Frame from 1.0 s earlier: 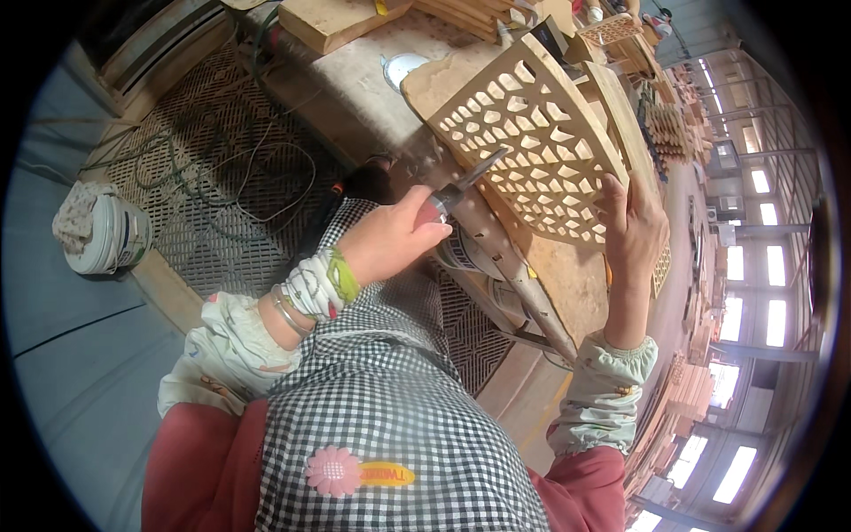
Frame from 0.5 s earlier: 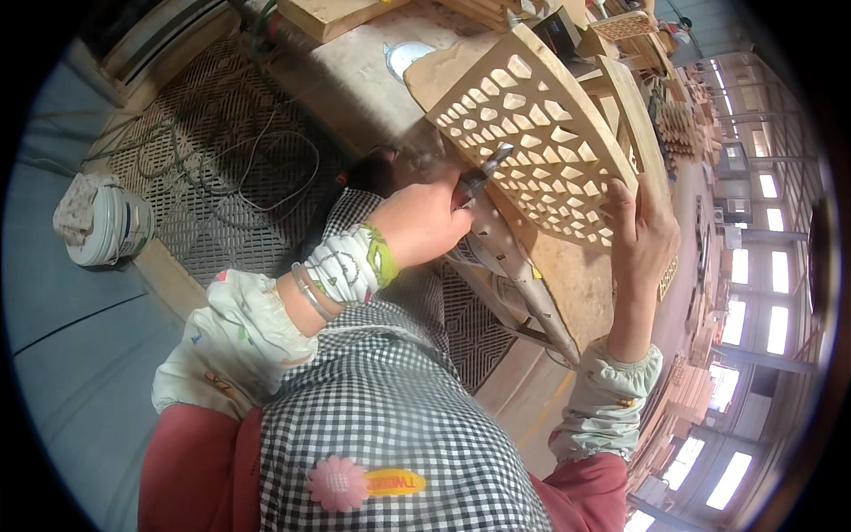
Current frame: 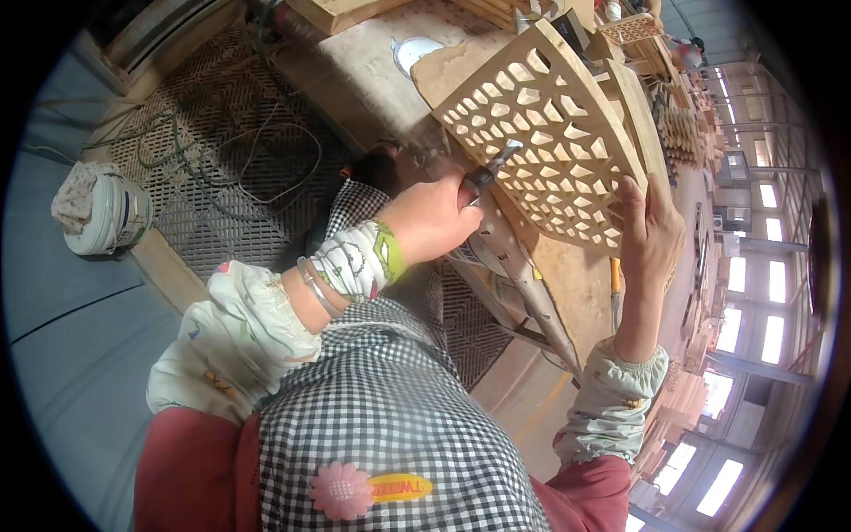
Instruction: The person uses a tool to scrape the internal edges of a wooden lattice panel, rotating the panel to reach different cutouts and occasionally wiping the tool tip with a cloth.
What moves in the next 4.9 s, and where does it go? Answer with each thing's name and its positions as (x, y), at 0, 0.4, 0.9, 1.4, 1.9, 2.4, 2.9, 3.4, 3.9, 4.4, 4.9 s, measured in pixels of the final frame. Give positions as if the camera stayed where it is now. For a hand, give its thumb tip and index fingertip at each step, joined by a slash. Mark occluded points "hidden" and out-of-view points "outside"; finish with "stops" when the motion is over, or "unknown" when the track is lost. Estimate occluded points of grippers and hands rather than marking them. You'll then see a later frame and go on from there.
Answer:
utility knife: (484, 177) (481, 177) (464, 165) (466, 149) (464, 154) (458, 163) (479, 130) (490, 128) (442, 170) (475, 142) (474, 129)
wooden lattice panel piece: (555, 144) (553, 144) (557, 152) (556, 154) (564, 155) (563, 155) (569, 157) (573, 160) (566, 154) stops
left hand: (474, 211)/(454, 180) (463, 216)/(445, 197) (440, 206)/(426, 179) (440, 186)/(433, 163) (442, 184)/(428, 161) (431, 204)/(414, 174) (453, 164)/(437, 131) (460, 158)/(447, 128) (414, 206)/(398, 174) (441, 189)/(420, 151) (443, 172)/(427, 137)
right hand: (627, 174)/(634, 207) (626, 177)/(626, 188) (609, 194)/(608, 199) (603, 180)/(603, 191) (603, 174)/(603, 189) (604, 176)/(600, 195) (601, 178)/(599, 201) (604, 182)/(596, 193) (599, 193)/(593, 198) (594, 206)/(594, 208) (591, 204)/(590, 206)

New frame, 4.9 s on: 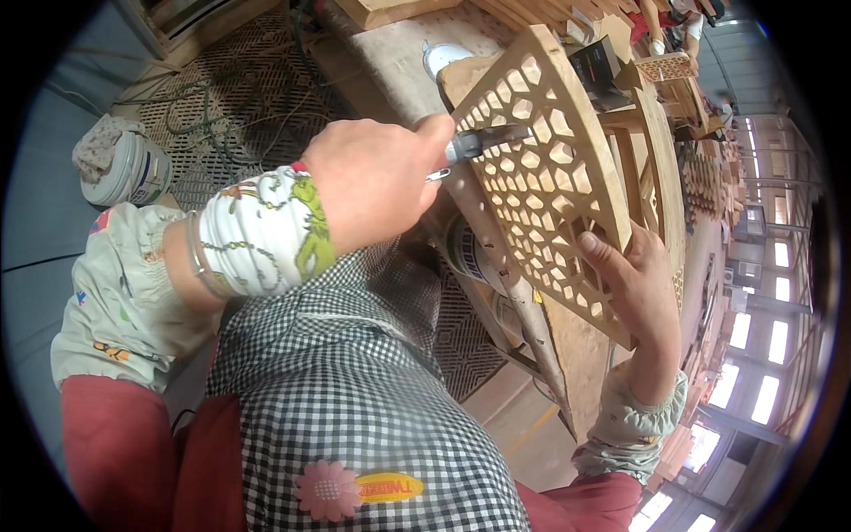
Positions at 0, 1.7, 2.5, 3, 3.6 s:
utility knife: (465, 145) (480, 184) (485, 189) (481, 194) (469, 199)
left hand: (429, 184)/(416, 148) (456, 231)/(446, 192) (457, 232)/(437, 195) (452, 239)/(435, 200) (446, 239)/(422, 207)

